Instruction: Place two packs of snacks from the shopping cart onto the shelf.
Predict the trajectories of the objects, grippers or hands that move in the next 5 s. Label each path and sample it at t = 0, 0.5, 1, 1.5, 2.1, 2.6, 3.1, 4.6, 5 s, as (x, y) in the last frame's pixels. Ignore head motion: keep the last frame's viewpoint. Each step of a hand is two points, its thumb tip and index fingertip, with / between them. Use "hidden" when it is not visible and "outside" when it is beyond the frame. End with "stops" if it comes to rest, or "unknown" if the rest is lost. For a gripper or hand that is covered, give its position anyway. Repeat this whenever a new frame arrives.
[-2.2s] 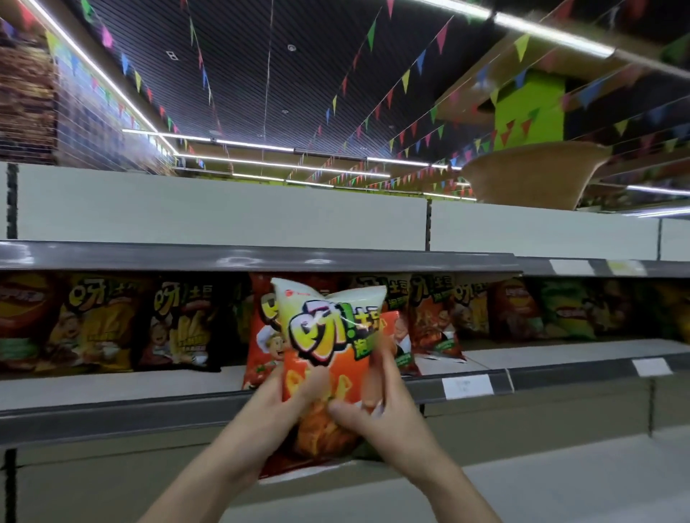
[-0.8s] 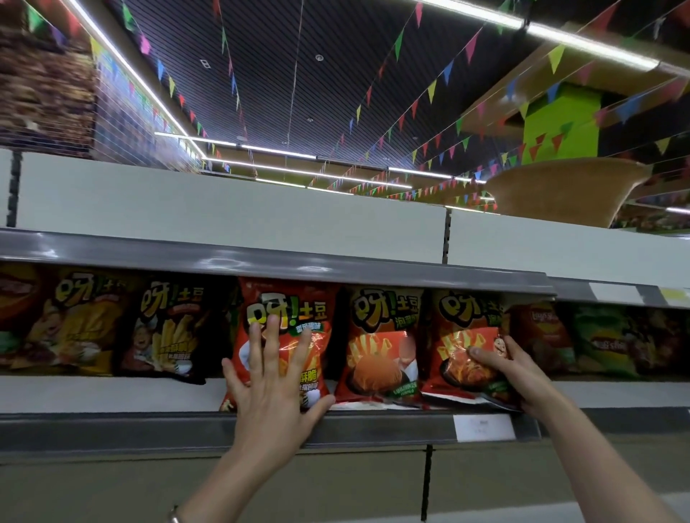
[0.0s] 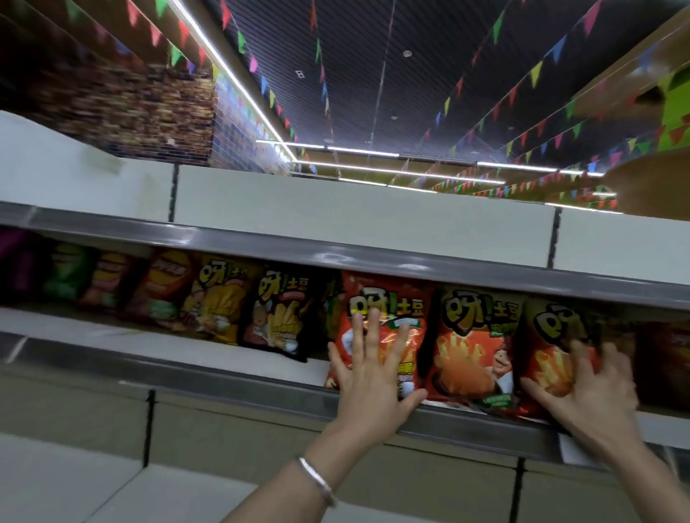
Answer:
left hand: (426, 385)/(404, 317) (421, 398)/(407, 321) (322, 448)/(295, 356) outside unknown
right hand: (516, 378)/(569, 344) (531, 366)/(590, 321) (417, 378)/(459, 329) outside outside outside outside outside outside

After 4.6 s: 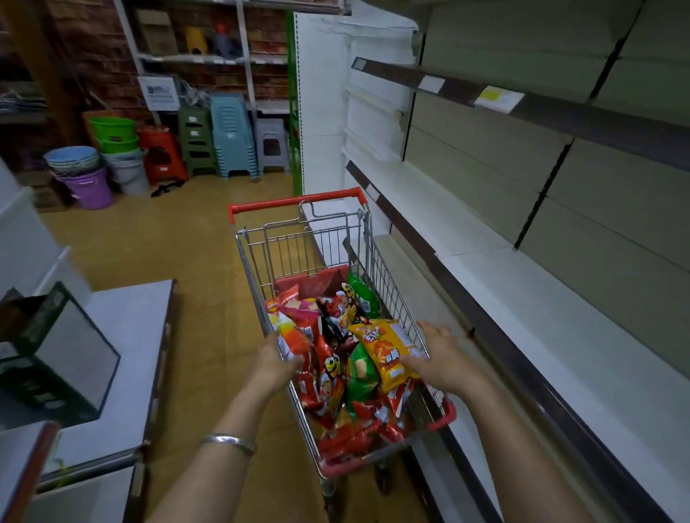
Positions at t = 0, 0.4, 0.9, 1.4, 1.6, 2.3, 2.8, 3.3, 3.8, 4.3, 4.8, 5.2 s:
orange and white kimchi snack bag: (291, 336) (291, 336) (294, 334) (293, 344) (295, 338) (313, 287) (363, 284) (510, 314) outside hidden hidden hidden
red tomato snack bag: (327, 380) (327, 380) (325, 380) (321, 384) (331, 382) (361, 286) (425, 297) (677, 386) hidden hidden hidden hidden
left hand: (305, 358)/(278, 330) (319, 329)/(309, 336) (322, 335)/(275, 344) (310, 351)/(283, 345) (308, 349)/(296, 346) (304, 276)/(307, 278) (330, 275)/(355, 261) (485, 313)/(539, 308) unknown
right hand: (398, 353)/(418, 315) (346, 350)/(363, 332) (329, 367)/(336, 345) (336, 360)/(325, 342) (337, 351)/(332, 346) (373, 266)/(368, 261) (453, 261)/(448, 252) (675, 411)/outside unknown

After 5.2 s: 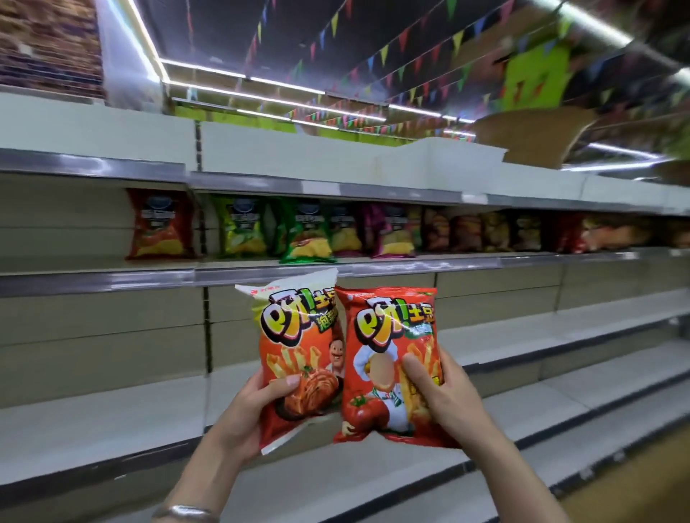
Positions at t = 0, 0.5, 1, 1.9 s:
orange and white kimchi snack bag: (299, 356) (497, 323) (538, 298) (631, 278)
red tomato snack bag: (392, 364) (586, 335) (615, 307) outside
left hand: (306, 388)/(313, 360) (514, 347)/(493, 329) (554, 317)/(535, 305) (651, 288)/(620, 285)
right hand: (401, 355)/(402, 347) (602, 321)/(590, 322) (626, 299)/(616, 302) outside

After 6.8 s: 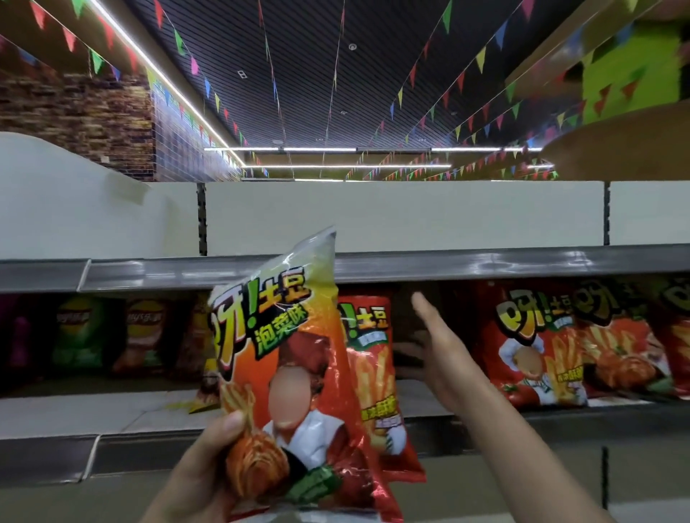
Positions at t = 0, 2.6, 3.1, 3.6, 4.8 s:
orange and white kimchi snack bag: hidden (273, 388) (300, 404) (328, 420) (286, 402)
red tomato snack bag: (532, 345) (532, 345) (532, 345) (527, 345) (516, 336)
right hand: (413, 294)/(396, 307) (380, 316)/(431, 294) (375, 338)/(399, 319) (485, 349)/(593, 299) (371, 334)/(409, 309)

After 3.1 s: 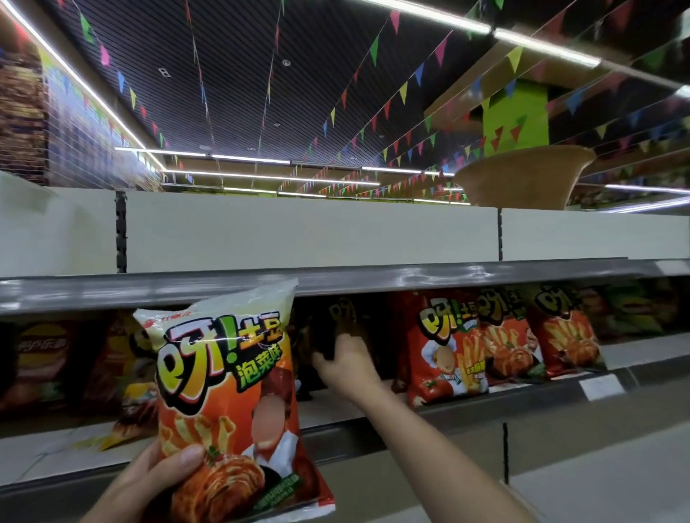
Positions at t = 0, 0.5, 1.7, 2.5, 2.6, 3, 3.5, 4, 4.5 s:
orange and white kimchi snack bag: (245, 415) (273, 427) (231, 415) (300, 420) (332, 418) (479, 398) (582, 376) (532, 377) (520, 385)
red tomato snack bag: (345, 336) (345, 336) (347, 343) (368, 345) stops
red tomato snack bag: (442, 345) (443, 344) (419, 339) stops
right hand: (314, 348)/(336, 329) (410, 351)/(489, 304) (310, 344)/(345, 320) (364, 364)/(352, 328) (356, 403)/(369, 331) (485, 423)/(494, 334) (623, 395)/(581, 321) (547, 398)/(543, 312) (566, 415)/(544, 327)

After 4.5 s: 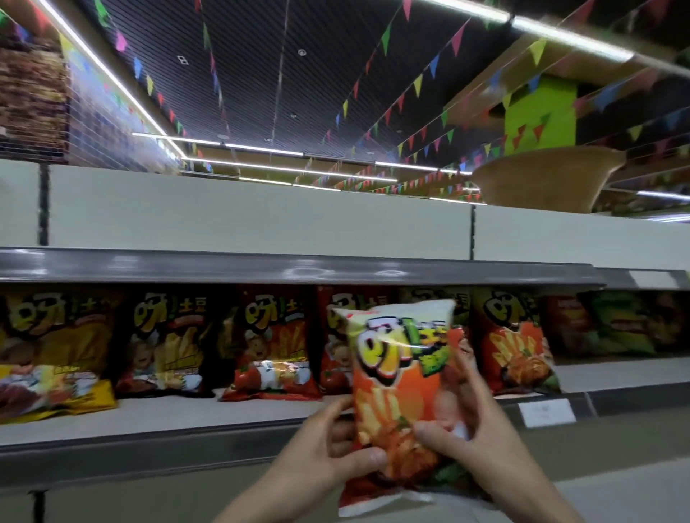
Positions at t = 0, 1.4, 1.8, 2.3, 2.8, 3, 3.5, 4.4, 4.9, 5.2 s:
orange and white kimchi snack bag: (515, 342) (515, 342) (514, 335) (489, 333) (511, 318) (511, 318) (511, 318) (511, 318) (523, 339) (512, 336)
orange and white kimchi snack bag: (401, 404) (617, 398) (676, 374) (594, 370) (565, 368) (536, 354) (543, 388) (676, 385) (586, 334) (549, 330)
orange and white kimchi snack bag: (453, 313) (453, 313) (453, 313) (453, 313) (494, 326) (466, 331) (456, 331) (450, 346) stops
left hand: (396, 462)/(374, 404) (393, 380)/(388, 315) (551, 401)/(558, 359) (540, 380)/(537, 357) (491, 385)/(486, 345) (476, 388)/(445, 378) (481, 372)/(451, 375) (648, 393)/(620, 346) (624, 389)/(580, 346) (617, 396)/(564, 351)
right hand: (421, 448)/(447, 338) (640, 427)/(641, 361) outside/(684, 347) (621, 379)/(592, 335) (599, 377)/(562, 332) (562, 358)/(534, 319) (575, 400)/(540, 353) (670, 378)/(623, 353) (603, 349)/(572, 336) (555, 349)/(552, 344)

